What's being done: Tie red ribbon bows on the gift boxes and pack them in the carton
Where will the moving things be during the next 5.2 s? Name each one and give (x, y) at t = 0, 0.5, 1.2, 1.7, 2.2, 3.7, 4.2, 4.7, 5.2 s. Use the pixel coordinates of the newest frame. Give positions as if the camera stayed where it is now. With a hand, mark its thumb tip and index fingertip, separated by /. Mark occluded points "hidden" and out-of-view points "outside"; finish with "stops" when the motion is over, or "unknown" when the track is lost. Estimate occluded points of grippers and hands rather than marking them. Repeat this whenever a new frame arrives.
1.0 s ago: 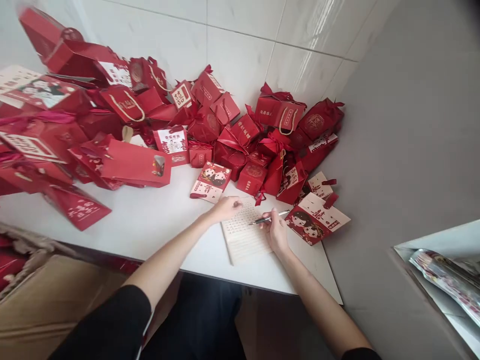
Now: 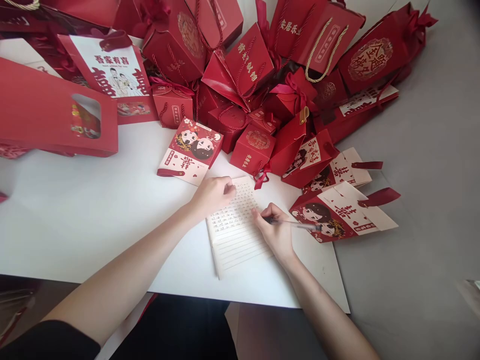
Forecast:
black and clear pen: (291, 223) (285, 218) (297, 219) (280, 214) (259, 205) hidden hidden (289, 215) (292, 218)
left hand: (233, 189)/(228, 195) (233, 189)/(229, 196) (233, 188)/(229, 196) (255, 120)/(253, 94) (275, 99)/(306, 72) unknown
right hand: (255, 209)/(266, 222) (256, 213)/(268, 225) (268, 202)/(276, 217) (268, 198)/(265, 200) (262, 199)/(256, 200) unknown

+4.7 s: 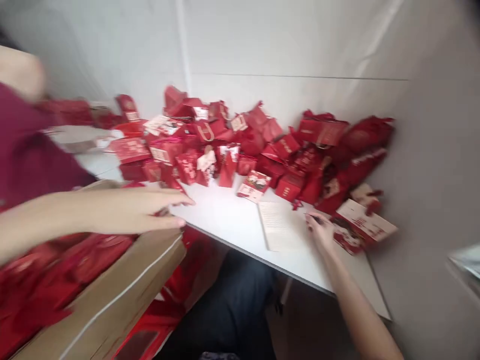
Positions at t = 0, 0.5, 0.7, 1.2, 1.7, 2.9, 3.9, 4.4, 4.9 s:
black and clear pen: (317, 219) (323, 222) (319, 220) (315, 220) (316, 220) (291, 230) stops
red and white cartoon couple gift box: (359, 226) (359, 226) (359, 226) (359, 226) (359, 226) (297, 196) outside (25, 223) (32, 210)
right hand: (307, 209)/(306, 215) (303, 213)/(311, 221) (300, 213)/(308, 223) (299, 217)/(307, 224) (299, 217)/(308, 224) (325, 182)/(329, 185) unknown

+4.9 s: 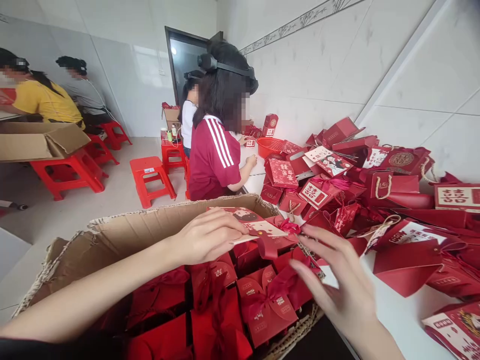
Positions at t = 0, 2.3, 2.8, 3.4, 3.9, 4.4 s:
red and white cartoon couple gift box: (251, 226) (137, 259) hidden hidden hidden hidden
red and white cartoon couple gift box: (457, 330) (457, 330) (457, 330) outside outside outside
right hand: (301, 262)/(301, 245) (363, 357)/(371, 326) (414, 355)/(410, 340) outside unknown

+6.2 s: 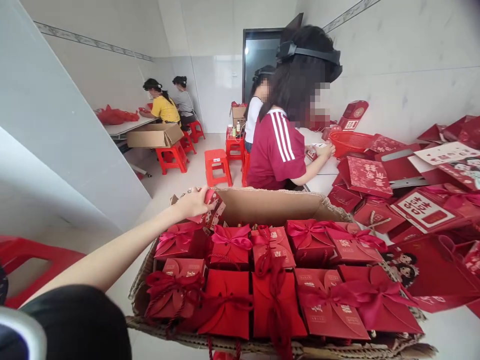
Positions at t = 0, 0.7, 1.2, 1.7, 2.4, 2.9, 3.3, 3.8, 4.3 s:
red bride and groom gift box: (424, 272) (424, 272) (424, 272) (424, 272) (452, 292) outside hidden hidden hidden

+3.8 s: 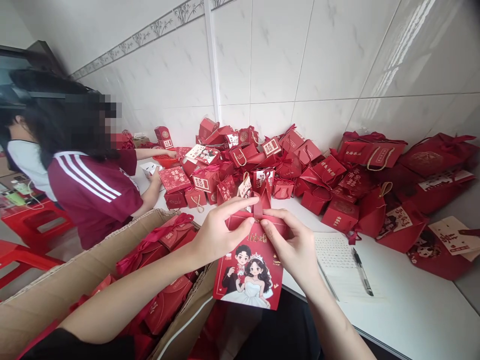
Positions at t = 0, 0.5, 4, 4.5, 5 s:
black and clear pen: (361, 271) (361, 271) (390, 273) (405, 270) (413, 262)
right hand: (265, 221)/(262, 215) (258, 219)/(257, 214) (393, 270)/(380, 261) (399, 269)/(404, 264) (408, 247)/(389, 250)

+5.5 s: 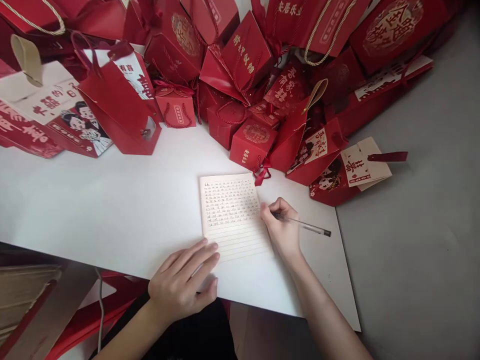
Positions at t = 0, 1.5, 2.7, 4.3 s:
black and clear pen: (300, 224) (303, 214) (297, 213) (255, 230)
white-topped wedding gift box with gold handle: (56, 110) (56, 110) (56, 110) outside
right hand: (263, 204)/(274, 218) (276, 207)/(288, 219) (273, 212)/(288, 220) (236, 209)/(239, 203)

